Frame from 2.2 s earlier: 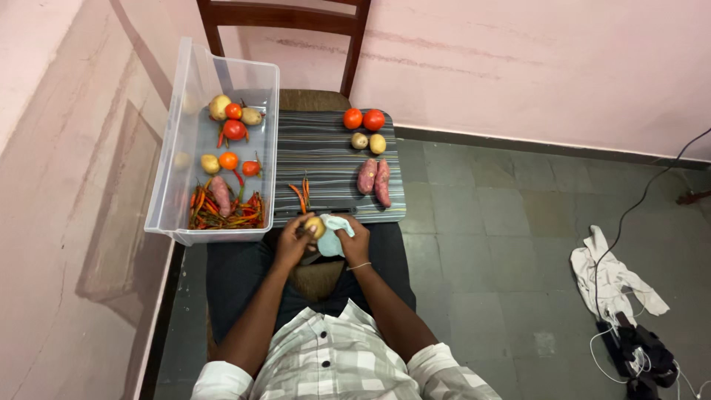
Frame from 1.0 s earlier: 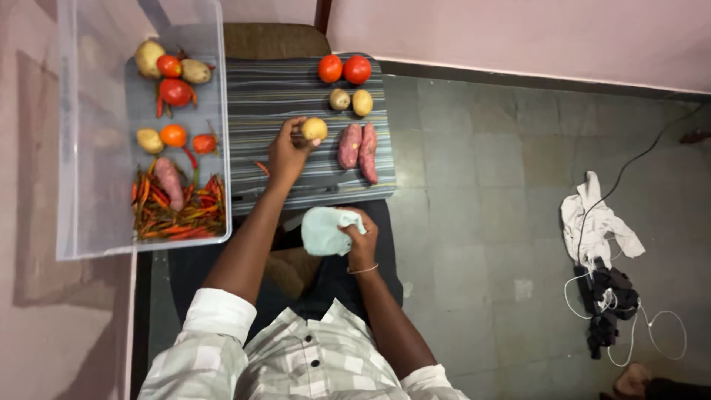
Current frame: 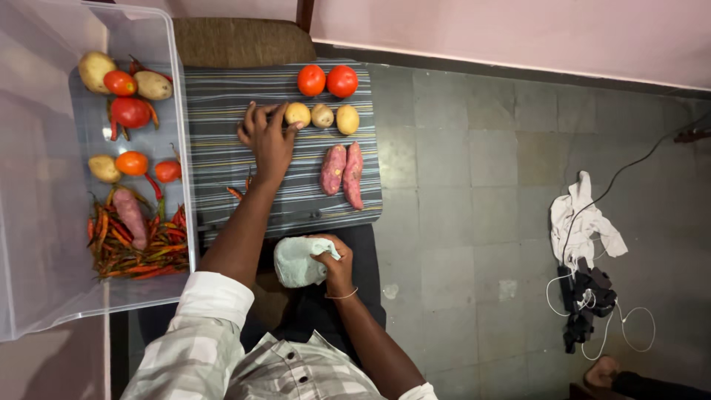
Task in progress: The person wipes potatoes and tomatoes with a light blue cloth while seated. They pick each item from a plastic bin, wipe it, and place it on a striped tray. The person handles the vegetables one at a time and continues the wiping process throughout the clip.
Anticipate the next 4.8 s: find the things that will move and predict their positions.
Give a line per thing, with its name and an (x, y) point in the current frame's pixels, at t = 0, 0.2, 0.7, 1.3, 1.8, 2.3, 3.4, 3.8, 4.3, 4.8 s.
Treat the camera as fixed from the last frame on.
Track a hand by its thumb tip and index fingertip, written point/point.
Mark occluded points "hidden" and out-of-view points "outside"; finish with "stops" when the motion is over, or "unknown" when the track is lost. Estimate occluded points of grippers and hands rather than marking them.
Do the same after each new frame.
large red tomato: (130, 112) (130, 112) (130, 112) (130, 112) (123, 112) (135, 115) (154, 147) (279, 262) (279, 256) (270, 257)
light blue cloth: (302, 261) (303, 261) (302, 260) (300, 262) (297, 265) (297, 267) (303, 262) (329, 246) (322, 250) (309, 242)
left hand: (302, 125)/(286, 107) (302, 127)/(288, 106) (307, 131)/(280, 100) (174, 170)/(161, 144) (141, 129)/(116, 106) (151, 128)/(115, 110) (165, 164)/(136, 116) (259, 267)/(273, 236) (273, 275)/(267, 233) (264, 275)/(261, 245)
right hand: (315, 255)/(311, 240) (314, 254)/(311, 240) (314, 255)/(311, 239) (317, 253)/(314, 236) (313, 257)/(311, 239) (312, 257)/(311, 241) (324, 254)/(320, 236) (345, 243)/(334, 226) (337, 265)/(337, 234) (312, 254)/(318, 234)

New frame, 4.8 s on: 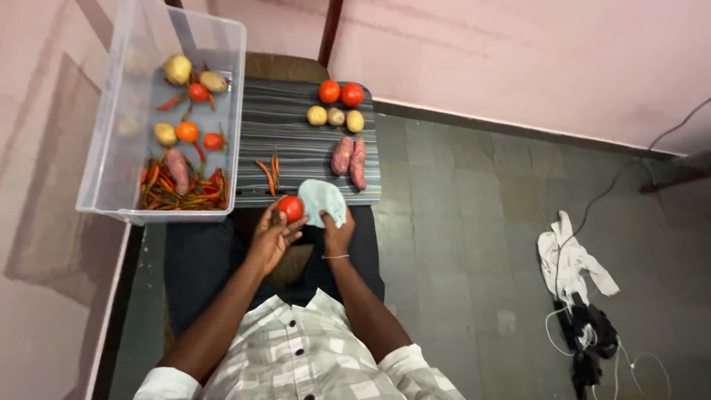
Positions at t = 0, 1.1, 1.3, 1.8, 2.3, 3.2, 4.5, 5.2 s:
large red tomato: (290, 209) (296, 221) (297, 223) (275, 205) (285, 213) (294, 219) (290, 217) (280, 216)
light blue cloth: (321, 202) (300, 218) (307, 214) (307, 220) (299, 222) (311, 218) (307, 219) (298, 224)
left hand: (284, 220)/(283, 201) (292, 227)/(298, 211) (292, 226)/(298, 206) (265, 209)/(270, 198) (287, 220)/(283, 203) (284, 219)/(290, 205) (284, 219)/(280, 206) (275, 216)/(275, 202)
right hand: (323, 212)/(329, 197) (294, 232)/(300, 204) (299, 226)/(306, 197) (307, 219)/(315, 205) (303, 235)/(297, 214) (314, 227)/(313, 201) (311, 230)/(306, 206) (306, 236)/(297, 212)

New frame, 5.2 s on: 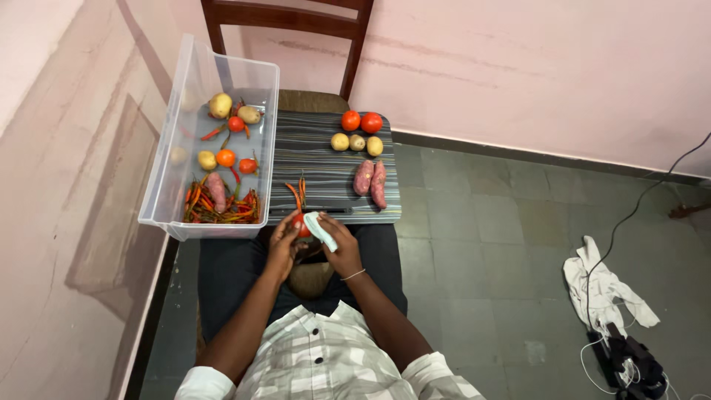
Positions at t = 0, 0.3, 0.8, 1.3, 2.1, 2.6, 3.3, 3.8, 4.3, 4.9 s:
left hand: (297, 226)/(297, 214) (301, 226)/(305, 220) (298, 225)/(305, 219) (307, 233)/(305, 219) (311, 235)/(311, 225) (306, 233)/(305, 223) (310, 236)/(304, 218) (305, 235)/(295, 218) (306, 237)/(296, 217) (301, 237)/(290, 218)

